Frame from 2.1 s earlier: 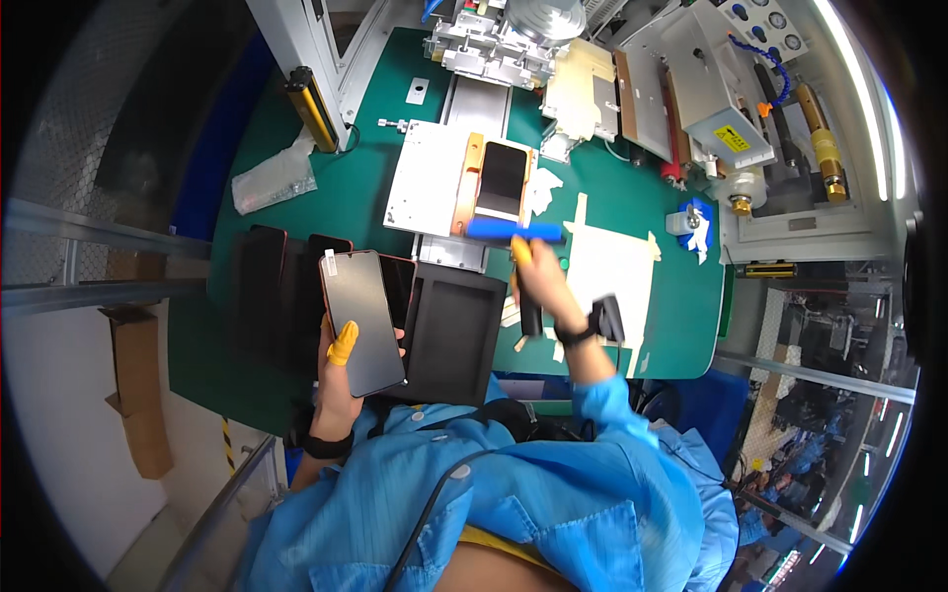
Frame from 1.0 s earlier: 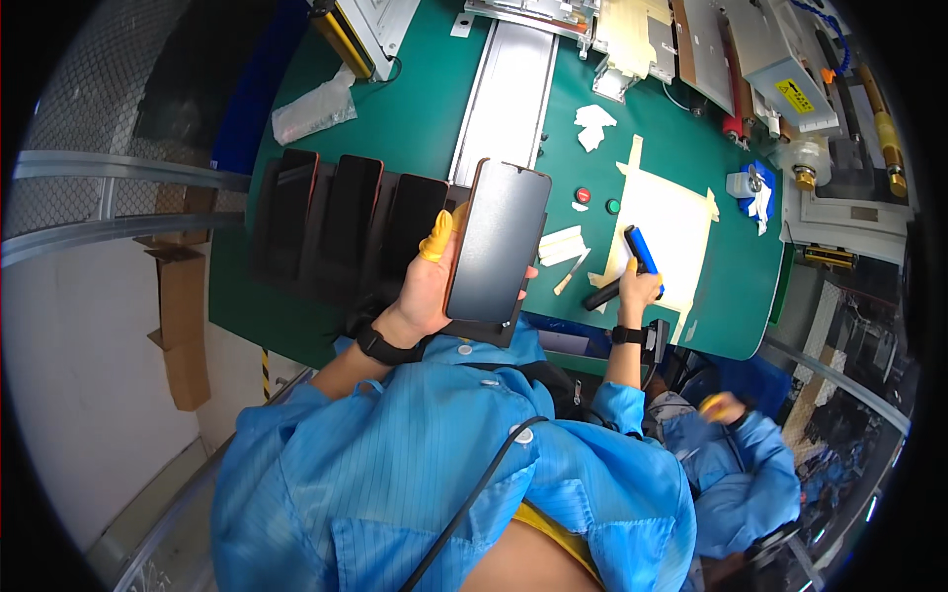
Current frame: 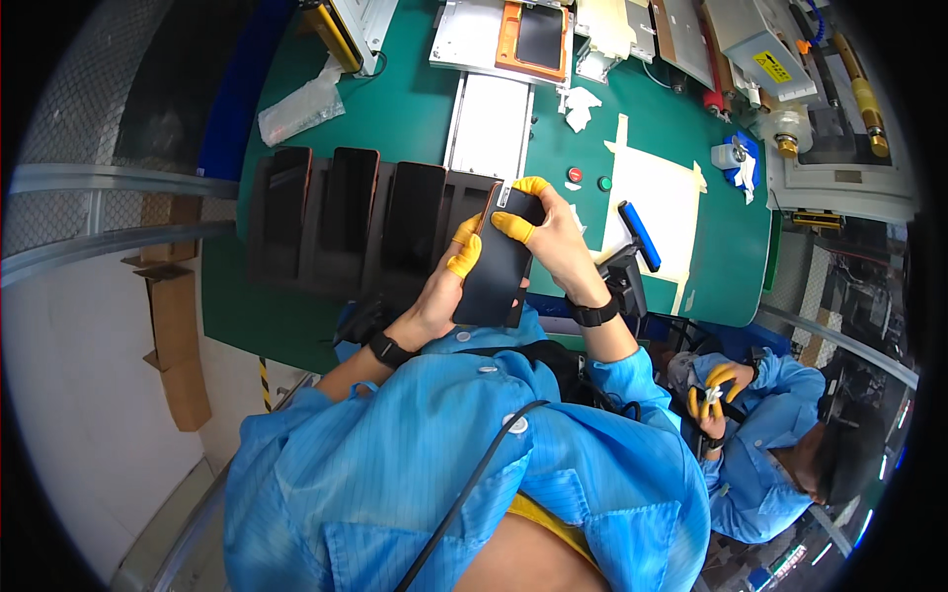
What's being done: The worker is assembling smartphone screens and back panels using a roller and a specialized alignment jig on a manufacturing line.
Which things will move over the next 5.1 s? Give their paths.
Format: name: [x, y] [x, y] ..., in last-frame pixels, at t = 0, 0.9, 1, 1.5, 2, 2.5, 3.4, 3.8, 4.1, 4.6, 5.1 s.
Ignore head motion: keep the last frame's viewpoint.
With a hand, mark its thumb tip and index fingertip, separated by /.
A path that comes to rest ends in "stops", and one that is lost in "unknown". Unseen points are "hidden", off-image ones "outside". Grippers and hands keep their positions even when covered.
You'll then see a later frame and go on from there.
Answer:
blue roller with black handle: [635, 240] [635, 240] [635, 240] [635, 240] [630, 230] [649, 152] [557, 93] [631, 212] [656, 228] [643, 232] [626, 246]
orange-edged smartphone: [539, 37] [539, 37] [539, 37] [507, 67] [471, 123] [468, 148] [398, 155] [466, 140] [520, 153] [545, 180] [271, 219]
orange-edged smartphone: [413, 218] [508, 193] [525, 184] [550, 103] [535, 99] stops
left hand: [468, 233]/[494, 219] [498, 106]/[486, 104] [503, 104]/[490, 101] [478, 98]/[479, 86] [409, 191]/[426, 170] [406, 207]/[424, 186] [395, 220]/[417, 204] [406, 193]/[442, 189] [412, 195]/[451, 194] [404, 187]/[439, 187] [239, 213]/[241, 193]
right hand: [497, 219]/[506, 194] [519, 203]/[530, 190] [544, 195]/[555, 180] [561, 124]/[573, 111] [640, 229]/[643, 250] [642, 143]/[633, 151] [552, 92]/[554, 123] [624, 204]/[630, 219] [650, 221]/[648, 233] [637, 223]/[635, 238] [504, 237]/[532, 233]

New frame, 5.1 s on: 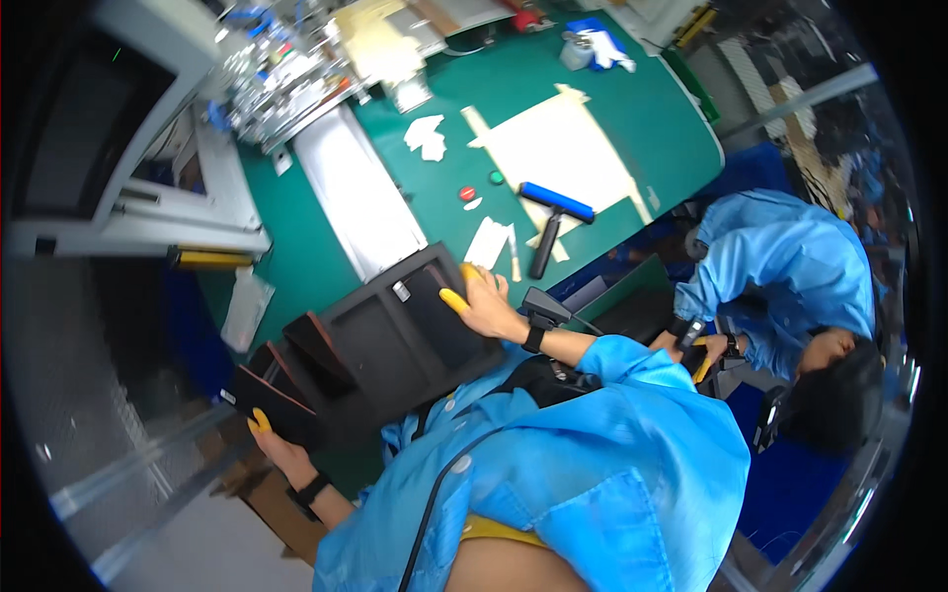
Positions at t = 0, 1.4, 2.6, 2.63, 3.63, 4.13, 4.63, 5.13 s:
blue roller with black handle: [554, 213] [554, 213] [554, 213] [554, 213] [560, 212] [566, 184] [392, 146] [390, 138]
orange-edged smartphone: [376, 179] [376, 179] [333, 251] [331, 262] [372, 190] [333, 292] [342, 359] [347, 356]
orange-edged smartphone: [321, 355] [321, 355] [389, 167] [388, 166] [385, 174] stops
black foam tray: [370, 352] [384, 339] [370, 349] stops
left hand: [259, 411]/[251, 396] [303, 434]/[294, 421] [336, 249]/[329, 229] [336, 263]/[328, 242] [375, 192]/[366, 176] [339, 297]/[322, 272] [344, 364]/[336, 342] [345, 362]/[348, 341]
right hand: [455, 290]/[476, 267] [360, 341]/[352, 332] [411, 166]/[415, 150] [408, 168]/[412, 152] [585, 224]/[589, 219] [558, 179]/[556, 184] [395, 145]/[407, 156] [392, 137]/[404, 152]

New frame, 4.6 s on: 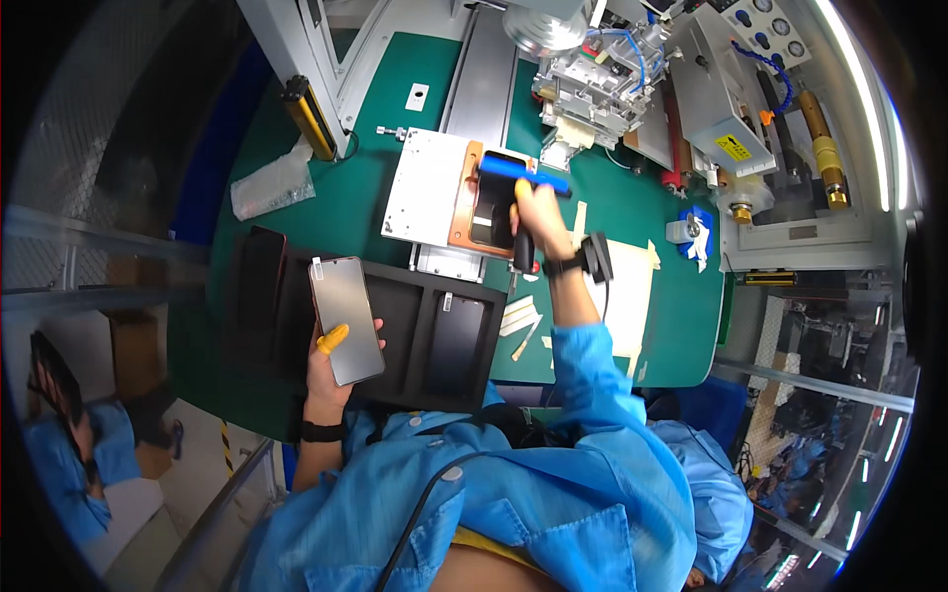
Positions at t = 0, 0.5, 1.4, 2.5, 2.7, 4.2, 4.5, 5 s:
blue roller with black handle: [524, 185] [530, 179] [481, 257] [347, 274] [361, 268] [607, 296] [559, 336] [568, 319]
orange-edged smartphone: [347, 320] [352, 320] [388, 335] stops
black foam tray: [366, 326] [366, 326] [366, 326] [366, 326] [366, 326] [328, 316] [315, 312] [324, 310]
left hand: [340, 323]/[343, 296] [342, 322]/[354, 304] [464, 355]/[459, 326] [404, 347]/[396, 350] [421, 347]/[415, 347] [216, 339]/[214, 334] [208, 340]/[201, 335] [213, 336]/[209, 330]
right hand: [521, 183]/[520, 199] [525, 176]/[522, 195] [473, 269]/[478, 279] [477, 199]/[498, 202] [440, 258]/[445, 253] [607, 286]/[594, 296] [562, 327]/[545, 334] [567, 312]/[553, 318]

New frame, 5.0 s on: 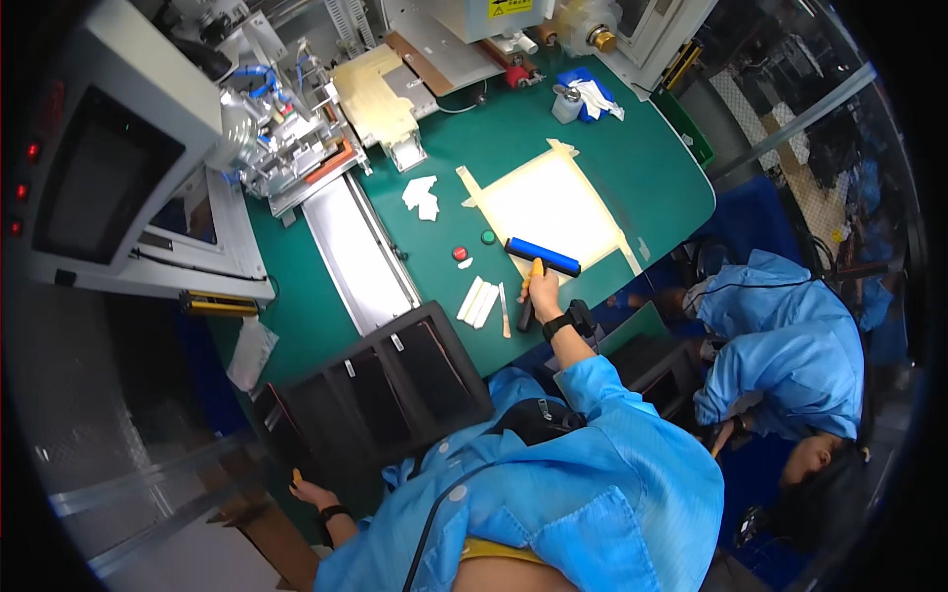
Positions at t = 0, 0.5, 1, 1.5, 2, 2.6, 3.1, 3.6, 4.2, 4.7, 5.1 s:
blue roller with black handle: [539, 266] [541, 269] [541, 269] [541, 269] [541, 269] [541, 269] [543, 242] [381, 227] [398, 250] [525, 245] [564, 248]
orange-edged smartphone: [339, 251] [339, 251] [339, 251] [339, 251] [346, 254] [313, 360] [315, 372] [311, 405] [308, 401] [324, 383] [329, 377]
orange-edged smartphone: [281, 425] [281, 425] [280, 415] [327, 340] [400, 244] [368, 243] stops
black foam tray: [363, 404] [385, 382] [378, 384] [366, 403] stops
left hand: [293, 478]/[291, 476] [307, 464]/[303, 463] [307, 463]/[300, 470] [309, 329]/[307, 323] [362, 249]/[355, 252] [329, 360]/[319, 343] [330, 373]/[324, 353] [338, 413]/[321, 392] [335, 408]/[322, 389] [323, 385]/[338, 363] [320, 383]/[342, 355]
right hand: [535, 261]/[530, 274] [375, 362]/[365, 356] [303, 412]/[304, 405] [368, 335]/[362, 316] [438, 241]/[431, 216] [497, 238]/[502, 236] [538, 232]/[537, 238] [387, 220]/[401, 236] [402, 244]/[418, 255] [524, 234]/[532, 249] [560, 241]/[563, 253]

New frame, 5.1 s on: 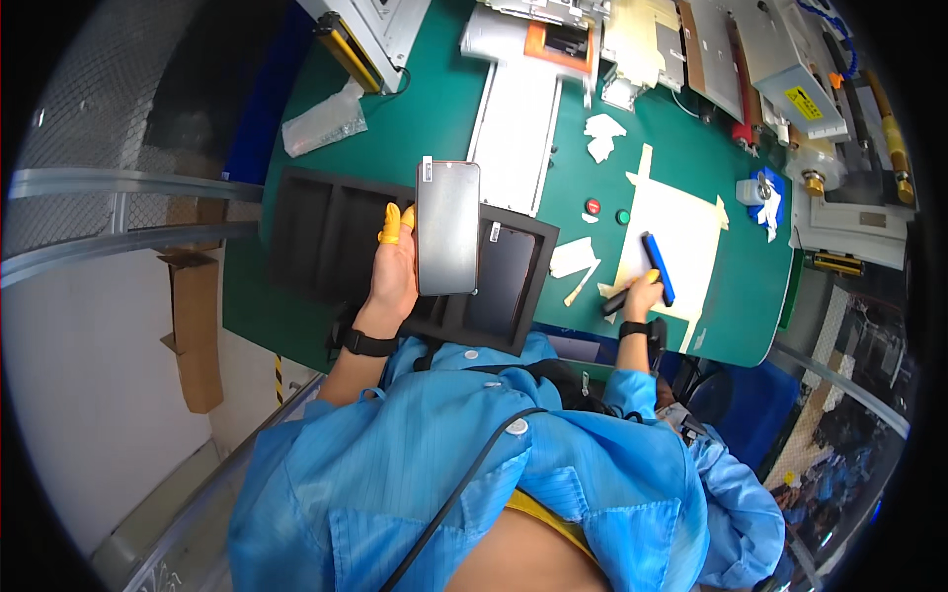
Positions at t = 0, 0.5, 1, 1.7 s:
blue roller with black handle: [652, 274] [654, 268] [620, 279] [622, 277]
orange-edged smartphone: [447, 228] [344, 245] [356, 239] hidden
left hand: [394, 211]/[433, 201] [318, 221]/[317, 212] [360, 233]/[342, 203] [470, 121]/[473, 114]
right hand: [652, 265]/[643, 274] [645, 259]/[649, 267] [599, 266]/[596, 270] [600, 264]/[583, 279]

